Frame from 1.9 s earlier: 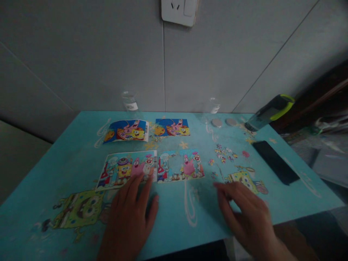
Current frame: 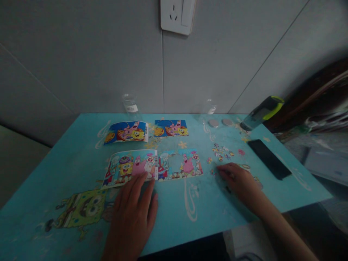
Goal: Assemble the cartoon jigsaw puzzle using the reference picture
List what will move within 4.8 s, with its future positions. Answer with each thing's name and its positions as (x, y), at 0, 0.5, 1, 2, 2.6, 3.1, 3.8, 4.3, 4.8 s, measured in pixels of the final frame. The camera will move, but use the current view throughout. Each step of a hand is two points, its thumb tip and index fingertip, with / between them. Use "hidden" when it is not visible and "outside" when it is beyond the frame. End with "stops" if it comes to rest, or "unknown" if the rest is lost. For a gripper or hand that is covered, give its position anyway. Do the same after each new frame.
small blue jigsaw piece: (216, 170) (212, 173) (185, 156) (183, 157) hidden hidden hidden hidden hidden
left hand: (154, 195)/(156, 181) (154, 195)/(157, 183) (167, 179)/(174, 169) (177, 172)/(182, 159) (177, 173)/(182, 160) stops
right hand: (223, 172)/(217, 170) (216, 175)/(215, 172) (192, 158)/(188, 160) (190, 162)/(182, 160) (194, 169)/(187, 160) (191, 171)/(185, 161) (186, 169)/(185, 170) (229, 179)/(222, 177) (218, 167)/(215, 162)

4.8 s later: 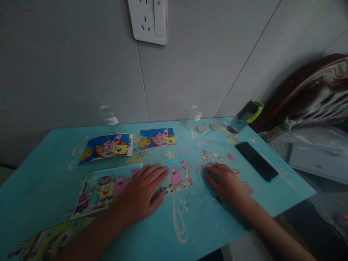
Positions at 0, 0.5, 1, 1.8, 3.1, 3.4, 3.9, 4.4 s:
yellow and pink jigsaw piece: (199, 169) (197, 170) (175, 171) (173, 176) (169, 182) stops
right hand: (208, 175)/(204, 170) (201, 171)/(200, 170) (178, 170)/(178, 173) (177, 173)/(182, 181) (176, 184)/(173, 185) stops

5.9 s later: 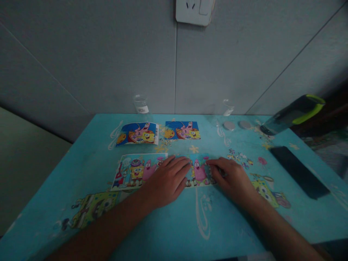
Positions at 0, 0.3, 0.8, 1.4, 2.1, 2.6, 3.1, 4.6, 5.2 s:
white patterned jigsaw piece: hidden hidden hidden hidden hidden (242, 156) (230, 153) (226, 162) (216, 167)
left hand: (186, 180)/(194, 168) (186, 179)/(193, 169) (185, 180)/(192, 170) (183, 180)/(193, 171) (181, 179)/(193, 169) (203, 243)/(202, 210) (174, 227)/(167, 215) (178, 229)/(171, 220) (177, 223)/(173, 218)
right hand: (213, 168)/(205, 166) (207, 174)/(201, 171) (243, 150)/(239, 148) (270, 144)/(266, 143) (251, 157)/(249, 156) (242, 157)/(242, 158) (233, 157)/(232, 154) (229, 161)/(226, 162) (221, 167)/(216, 167)

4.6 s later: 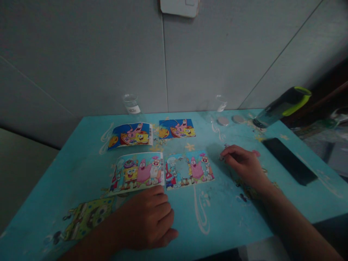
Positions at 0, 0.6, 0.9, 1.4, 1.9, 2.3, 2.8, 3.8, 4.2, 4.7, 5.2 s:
white patterned jigsaw piece: (221, 158) (212, 163) (208, 164) (206, 166) (204, 167) (202, 167) (203, 166) stops
left hand: (178, 228)/(170, 220) (177, 223)/(172, 218) (174, 206)/(175, 203) (176, 200)/(184, 192) (179, 204)/(184, 193) (179, 203)/(184, 193) (178, 201)/(184, 193) stops
right hand: (225, 156)/(222, 157) (217, 163)/(212, 163) (213, 166)/(209, 165) (210, 166)/(207, 168) (208, 168)/(204, 169) (206, 169)/(203, 169) (207, 168)/(203, 168) (234, 154)/(234, 153) (235, 153)/(233, 151) (233, 154)/(233, 154) (229, 157)/(229, 157)

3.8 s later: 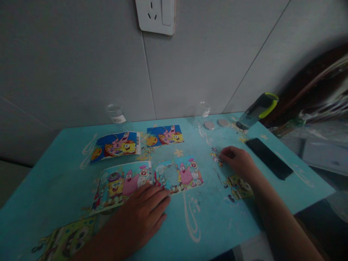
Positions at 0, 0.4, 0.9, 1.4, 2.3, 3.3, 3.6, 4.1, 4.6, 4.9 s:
small multicolored jigsaw piece: hidden hidden (217, 157) (215, 158) (193, 164) (193, 164) (193, 164) hidden hidden hidden
yellow and white jigsaw piece: hidden hidden hidden hidden hidden (221, 150) (218, 154) (186, 169) (181, 168) (177, 174)
left hand: (167, 210)/(174, 200) (166, 210)/(174, 200) (166, 210)/(174, 200) (165, 210)/(173, 200) (167, 210)/(173, 201) (166, 210)/(173, 201) (165, 211)/(174, 200) (167, 209)/(175, 199) (175, 202)/(177, 185) (178, 200)/(178, 180)
right hand: (221, 156)/(222, 155) (222, 154)/(220, 153) (220, 156)/(220, 156) (216, 159)/(217, 159) (197, 167)/(195, 170) (220, 153)/(218, 151) (219, 155)/(220, 154) (190, 169)/(187, 171) (186, 170)/(179, 171) (185, 179)/(176, 177)

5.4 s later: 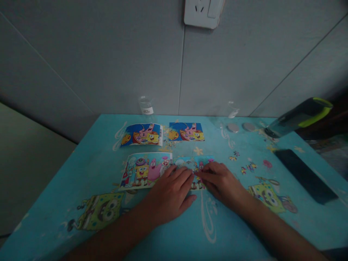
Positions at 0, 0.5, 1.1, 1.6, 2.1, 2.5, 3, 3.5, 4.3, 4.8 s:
yellow and white jigsaw piece: (195, 173) (198, 169) (197, 171) (196, 171) (195, 172) (194, 171) (195, 170) (196, 171) (196, 177) (205, 175)
left hand: (195, 197)/(197, 178) (194, 197)/(197, 177) (194, 197)/(197, 178) (194, 196)/(197, 179) (191, 194)/(196, 180) (190, 176)/(194, 169) (192, 175)/(192, 171) (193, 173)/(192, 172) (191, 181)/(193, 180) (194, 196)/(204, 190)
right hand: (203, 180)/(193, 174) (208, 174)/(200, 170) (205, 177)/(199, 173) (204, 179)/(198, 175) (203, 179)/(197, 176) (202, 179)/(198, 176) (204, 179)/(200, 178) (204, 179)/(198, 176) (204, 181)/(197, 180) (214, 177)/(206, 176)

